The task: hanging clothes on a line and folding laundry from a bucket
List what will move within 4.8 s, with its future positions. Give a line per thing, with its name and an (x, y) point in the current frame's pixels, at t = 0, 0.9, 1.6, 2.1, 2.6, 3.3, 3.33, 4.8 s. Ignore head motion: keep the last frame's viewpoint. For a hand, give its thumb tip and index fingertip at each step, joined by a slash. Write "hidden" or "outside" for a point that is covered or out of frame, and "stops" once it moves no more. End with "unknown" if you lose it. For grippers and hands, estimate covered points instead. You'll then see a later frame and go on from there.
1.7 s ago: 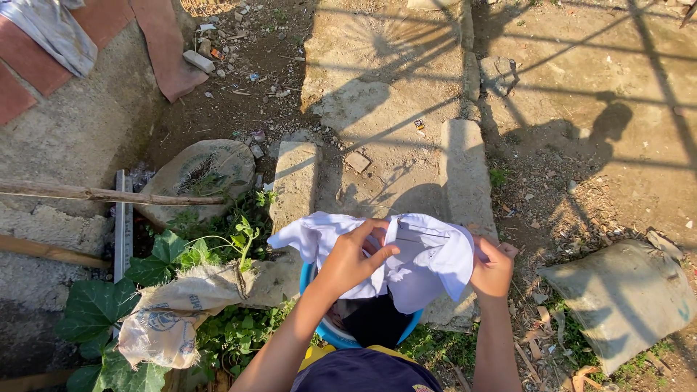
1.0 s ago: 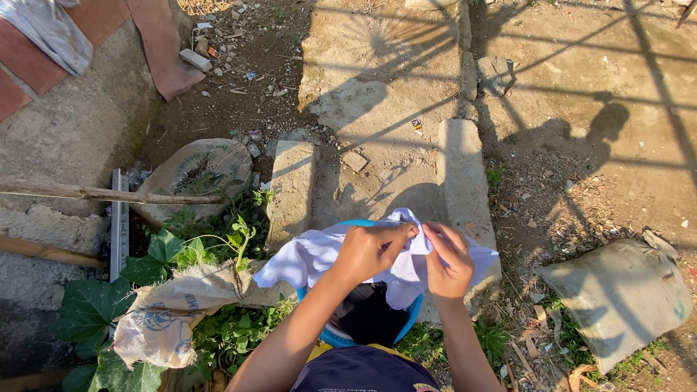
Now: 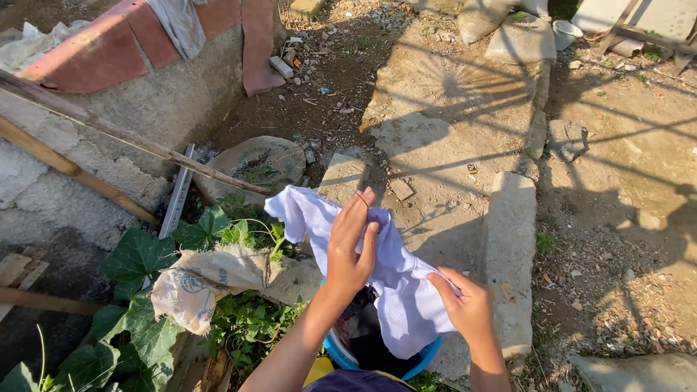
pale lavender shirt on a wire hanger: (387, 267) (99, 386) outside outside hidden hidden hidden hidden
left hand: (374, 224)/(377, 201) (127, 385)/outside outside outside unknown
right hand: (431, 277)/(435, 269) (236, 328)/(224, 307) outside outside outside unknown

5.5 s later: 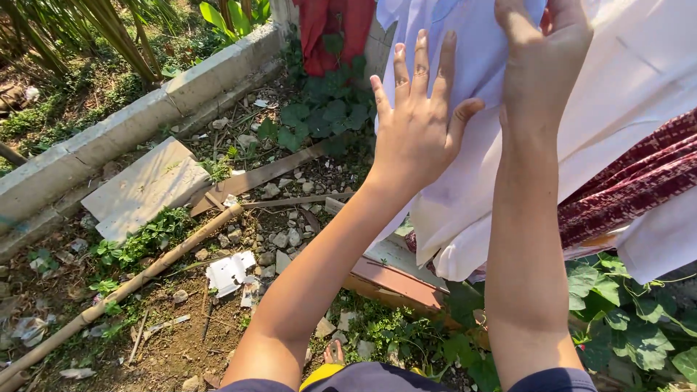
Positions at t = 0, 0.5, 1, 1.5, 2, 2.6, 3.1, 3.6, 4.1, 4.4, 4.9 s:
pale lavender shirt on a wire hanger: (463, 65) (433, 127) (433, 127) (433, 127) hidden hidden hidden hidden hidden hidden hidden
left hand: (483, 106)/(448, 37) (429, 212)/(427, 169) (476, 309)/(486, 280) outside outside outside outside outside outside outside outside
right hand: outside (446, 194)/(476, 165) (506, 317)/(536, 303) outside outside outside outside outside outside outside outside

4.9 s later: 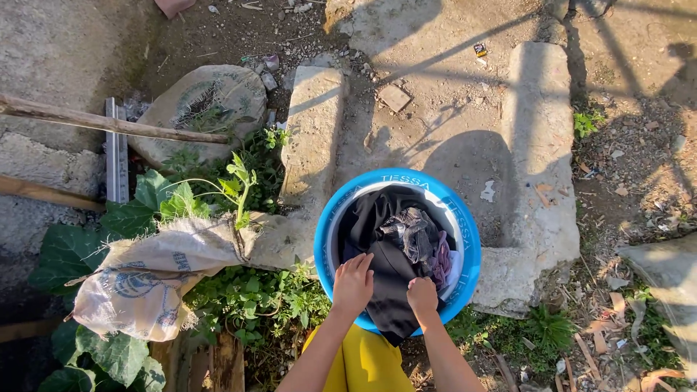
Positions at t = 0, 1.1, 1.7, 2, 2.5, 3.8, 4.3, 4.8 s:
black garment: (390, 285) (399, 256) (449, 204) (494, 161) (462, 289) (434, 273) (422, 253) (419, 283)
left hand: (372, 272)/(371, 254) (402, 272)/(383, 229) (424, 237)/(414, 227) (478, 208)/(467, 191) (460, 308)/(417, 225) (462, 301)/(442, 219) (414, 226)/(406, 207) (429, 257)/(415, 221)
right hand: (411, 285)/(411, 283) (417, 235)/(415, 228) (468, 243)/(465, 208) (445, 248)/(449, 237) (477, 227)/(465, 216) (445, 217)/(437, 221) (448, 244)/(422, 219) (469, 206)/(444, 203)

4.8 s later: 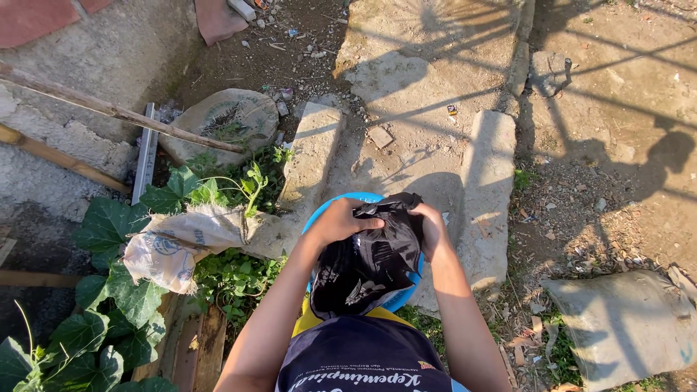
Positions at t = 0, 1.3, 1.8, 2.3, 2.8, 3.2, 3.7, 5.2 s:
black garment: (372, 250) (366, 240) (384, 239) (367, 231) (370, 236) (375, 231) (371, 236) (379, 225)
left hand: (380, 231)/(375, 209) (346, 197)/(362, 199) (368, 225)/(366, 209) (356, 202)/(363, 197) (350, 211)/(358, 216) (373, 234)/(370, 206) (354, 212)/(370, 217) (383, 224)/(382, 212)
right hand: (412, 203)/(397, 201) (395, 243)/(398, 238) (428, 191)/(416, 193) (395, 214)/(386, 207) (401, 218)/(393, 221) (410, 208)/(391, 204) (396, 229)/(388, 225) (392, 227)/(393, 221)

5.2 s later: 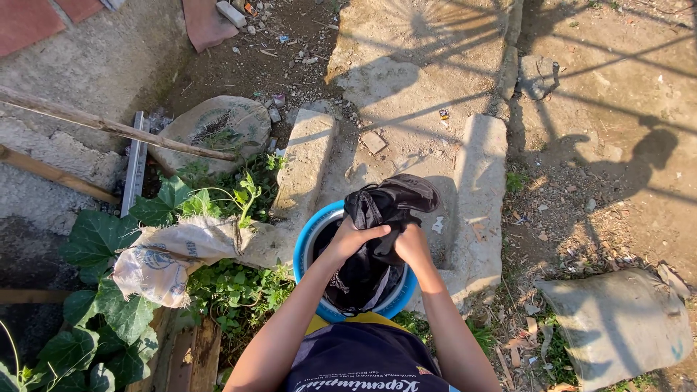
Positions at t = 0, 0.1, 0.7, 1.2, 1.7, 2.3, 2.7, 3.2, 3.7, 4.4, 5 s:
black garment: (379, 229) (376, 223) (371, 230) (367, 227) (364, 244) (369, 238) (358, 230) (367, 229) (359, 245) (368, 248) (375, 253)
left hand: (384, 227)/(382, 216) (379, 234)/(370, 205) (351, 222)/(360, 222) (372, 243)/(367, 230) (355, 238)/(359, 232) (350, 230)/(361, 228) (345, 229)/(354, 224) (350, 231)/(351, 230) (348, 234)/(348, 240) (379, 248)/(375, 243) (358, 222)/(367, 227)
right hand: (392, 231)/(393, 224) (400, 228)/(398, 226) (391, 215)/(388, 211) (378, 229)/(387, 212) (399, 229)/(396, 220) (397, 212)/(405, 204) (374, 236)/(381, 224) (408, 216)/(409, 208) (401, 247)/(397, 250) (385, 240)/(390, 227) (411, 237)/(402, 234)

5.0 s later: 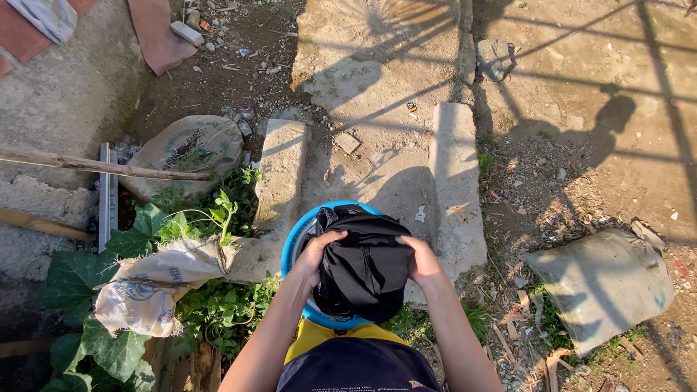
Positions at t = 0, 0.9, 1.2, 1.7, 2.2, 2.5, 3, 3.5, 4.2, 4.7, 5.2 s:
black garment: (363, 264) (347, 244) (356, 252) (358, 249) (364, 249) (367, 247) (353, 246) (355, 249) (354, 248) (368, 242) (381, 265)
left hand: (340, 235)/(351, 239) (334, 256)/(337, 250) (340, 266)/(343, 261) (336, 252)/(335, 248) (351, 242)/(351, 236) (361, 242)/(359, 227) (348, 234)/(339, 223) (362, 244)/(350, 231) (341, 239)/(332, 231) (321, 231)/(314, 221) (401, 275)/(393, 249)
right hand: (396, 242)/(387, 241) (395, 265)/(405, 241) (382, 268)/(387, 275) (432, 226)/(427, 233) (368, 262)/(369, 261) (380, 250)/(372, 231) (388, 257)/(386, 252) (376, 246)/(378, 234) (403, 244)/(412, 227) (455, 227)/(456, 216) (406, 243)/(414, 259)

